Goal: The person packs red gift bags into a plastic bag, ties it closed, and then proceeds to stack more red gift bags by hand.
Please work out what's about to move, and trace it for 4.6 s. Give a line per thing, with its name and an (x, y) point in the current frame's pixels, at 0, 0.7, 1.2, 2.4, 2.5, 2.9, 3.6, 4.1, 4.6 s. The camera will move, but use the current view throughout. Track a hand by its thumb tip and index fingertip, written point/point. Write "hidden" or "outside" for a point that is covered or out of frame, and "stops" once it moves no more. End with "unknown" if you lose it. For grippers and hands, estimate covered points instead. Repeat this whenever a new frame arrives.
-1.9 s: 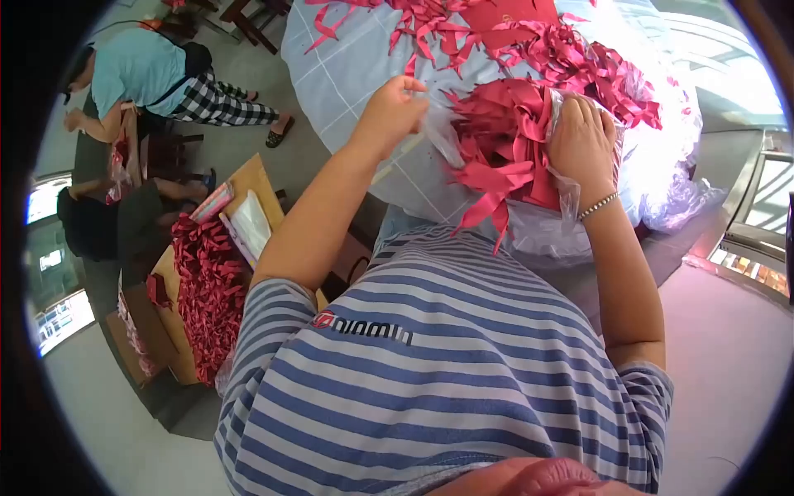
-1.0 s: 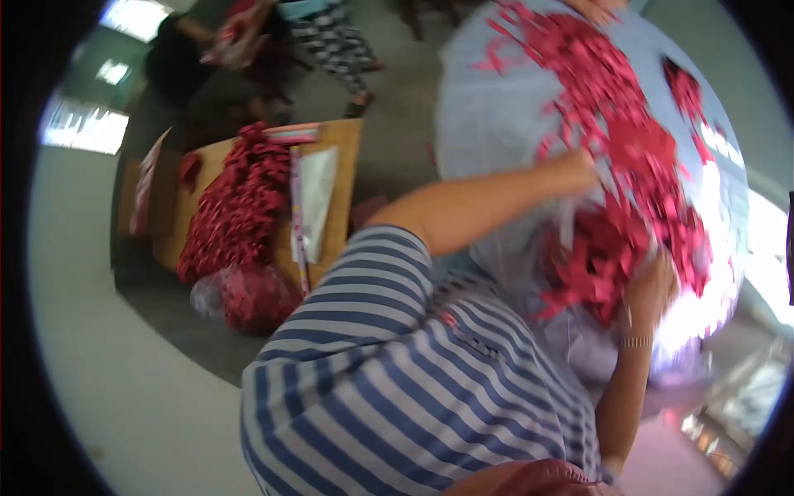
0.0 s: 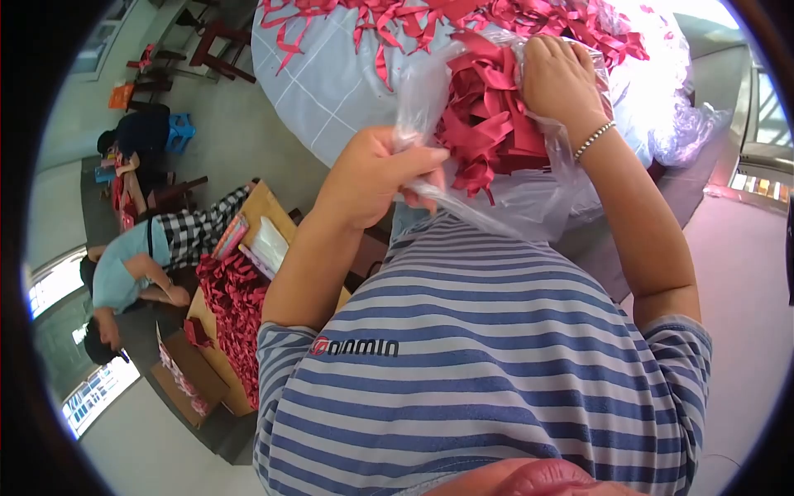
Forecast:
clear plastic bag filled with red gift bags: (502, 124) (540, 125) (523, 96) (536, 104) (542, 116) (541, 113) (511, 106) (530, 100) (538, 105)
left hand: (440, 152)/(431, 176) (509, 6)/(526, 30) (430, 33)/(435, 23) outside (550, 31)/(545, 7) (520, 57)/(528, 48) (401, 129)/(413, 97) (470, 46)/(450, 49) (584, 50)/(578, 37)
right hand: (525, 64)/(530, 54) (534, 60)/(537, 50) (538, 62)/(539, 51) (538, 63)/(540, 51) (541, 63)/(543, 49) (541, 61)/(545, 47) (542, 64)/(545, 51) (533, 63)/(533, 51) (516, 74)/(515, 49)

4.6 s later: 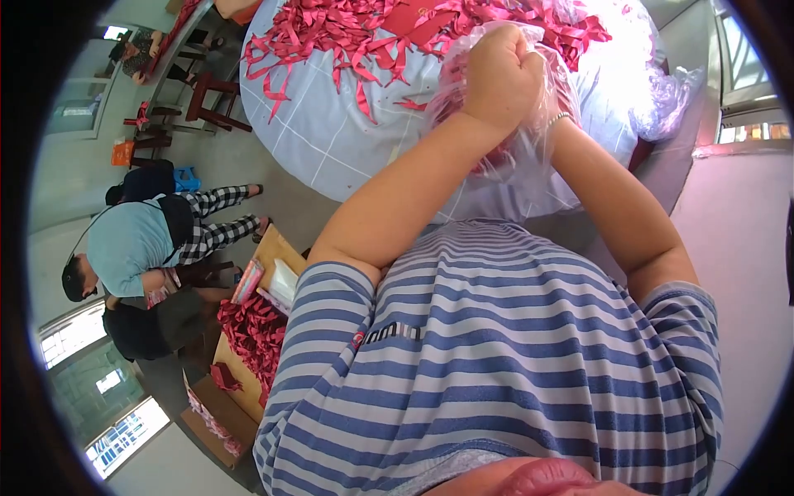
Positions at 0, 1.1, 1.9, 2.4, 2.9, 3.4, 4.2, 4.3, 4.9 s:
clear plastic bag filled with red gift bags: (502, 112) (518, 113) (519, 116) (515, 111) (512, 112) (511, 111) (503, 108) stops
left hand: (525, 49)/(517, 37) (535, 55)/(528, 24) (502, 15)/(514, 31) (529, 74)/(546, 51) (543, 75)/(538, 48) (540, 64)/(531, 68) (526, 46)/(522, 58) (529, 42)/(525, 60) (525, 35)/(522, 67)
right hand: (480, 87)/(476, 63) (559, 38)/(545, 34) (523, 50)/(517, 20) (544, 38)/(539, 36) (534, 40)/(531, 41) (561, 30)/(554, 11) (517, 37)/(522, 36) (523, 16)/(527, 14) (520, 117)/(513, 82)

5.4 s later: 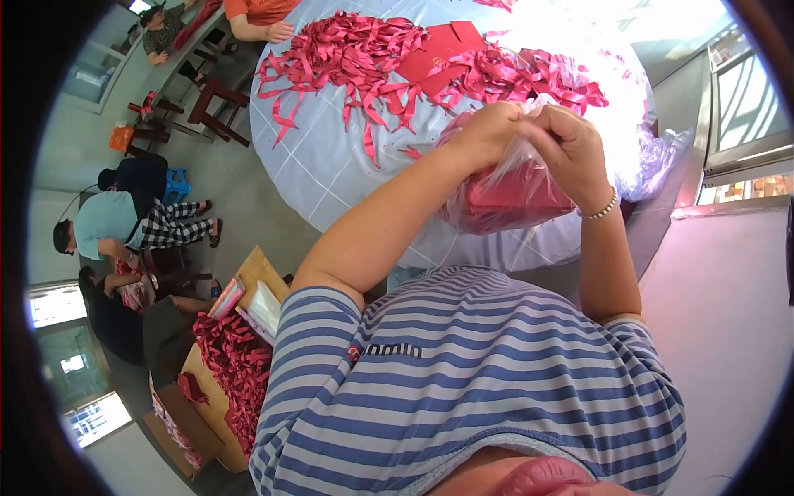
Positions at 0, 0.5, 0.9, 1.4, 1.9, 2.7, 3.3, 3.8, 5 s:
clear plastic bag filled with red gift bags: (509, 176) (511, 181) (517, 188) (508, 186) (492, 165) (498, 181) (497, 170) (499, 168) (441, 193)
left hand: (536, 124)/(531, 139) (528, 136)/(532, 127) (526, 155)/(525, 121) (529, 157)/(533, 140) (519, 142)/(519, 127) (526, 127)/(525, 115) (544, 136)/(547, 124) (561, 145)/(548, 115) (524, 151)/(472, 83)
right hand: (518, 129)/(534, 136) (516, 107)/(538, 122) (466, 147)/(488, 137) (503, 181)/(557, 79) (479, 161)/(522, 80) (490, 177)/(493, 118) (488, 148)/(494, 126) (517, 134)/(513, 116) (480, 132)/(483, 115)

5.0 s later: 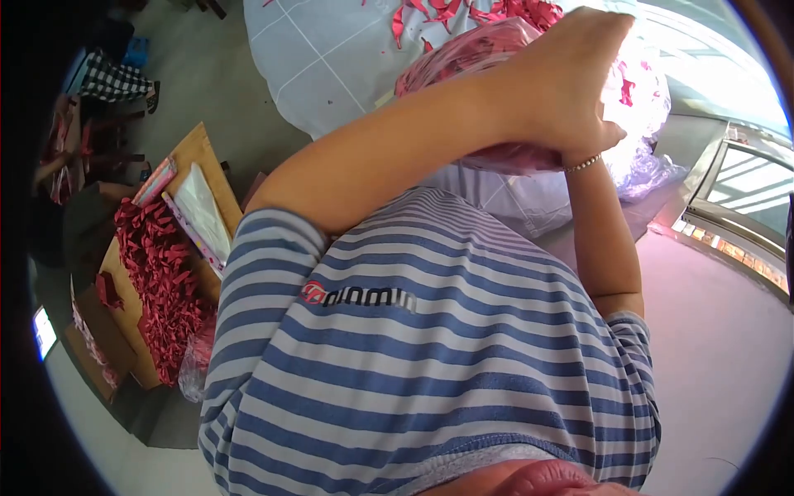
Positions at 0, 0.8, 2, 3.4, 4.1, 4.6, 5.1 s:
clear plastic bag filled with red gift bags: (486, 99) (477, 105) (508, 87) (434, 58) (410, 59) (399, 50) (424, 69)
left hand: (632, 108)/(624, 23) (529, 162)/(558, 50) (563, 109)/(595, 77) (331, 21)/(349, 29) (339, 44)/(358, 59) (340, 42)/(357, 52) (345, 46)/(361, 62)
right hand: (545, 62)/(551, 50) (552, 77)/(556, 74) (540, 83)/(553, 57) (497, 83)/(508, 78) (385, 38)/(420, 4) (329, 11)/outside (440, 32)/(475, 11)

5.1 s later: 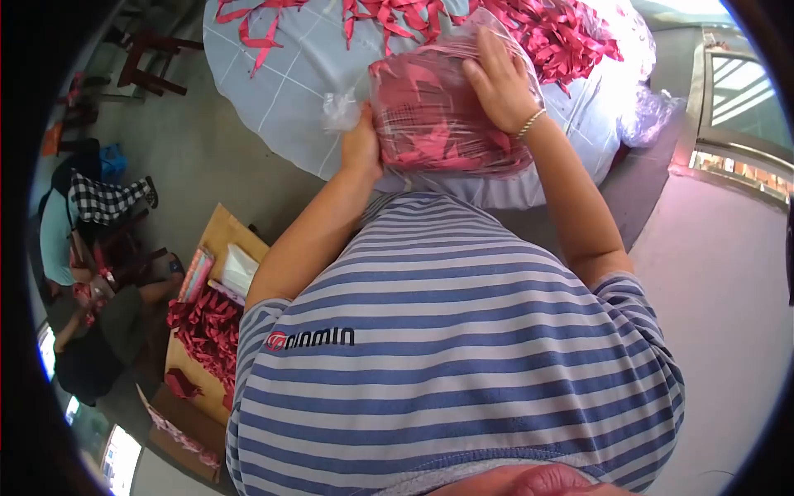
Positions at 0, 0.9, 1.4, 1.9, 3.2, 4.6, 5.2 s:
clear plastic bag filled with red gift bags: (453, 105) (459, 104) (487, 93) (474, 85) (451, 77) (504, 95) (522, 103)
left hand: (361, 102)/(378, 109) (367, 98)/(376, 103) (389, 93)/(383, 71) (382, 85)/(380, 57) unknown
right hand: (462, 70)/(481, 33) (547, 101)/(518, 94) (581, 98)/(547, 87) (575, 80)/(571, 59) (488, 66)/(495, 31) (491, 136)/(467, 148) (553, 89)/(578, 28)

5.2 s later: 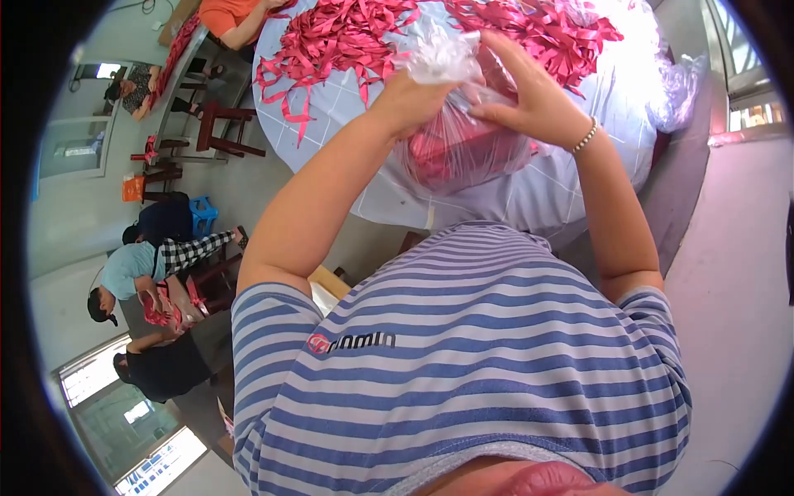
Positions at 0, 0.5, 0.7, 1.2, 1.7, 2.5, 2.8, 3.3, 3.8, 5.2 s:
clear plastic bag filled with red gift bags: (462, 130) (445, 130) (437, 129) (442, 128) (454, 124) (444, 130) (446, 134) (442, 130) (414, 136) (431, 151)
left hand: (464, 68)/(473, 82) (462, 120)/(470, 114) (450, 110)/(465, 114) (453, 91)/(453, 119) (437, 70)/(449, 91) (452, 88)/(458, 102) (461, 100)/(466, 111) (443, 76)/(454, 93) (476, 96)/(478, 89) (479, 121)/(481, 110)
right hand: (476, 108)/(486, 37) (469, 152)/(469, 89) (457, 152)/(463, 82) (462, 149)/(474, 74) (519, 95)/(513, 80) (493, 115)/(505, 114) (525, 140)/(542, 148) (487, 153)/(494, 134) (441, 117)/(388, 102) (471, 97)/(426, 77)

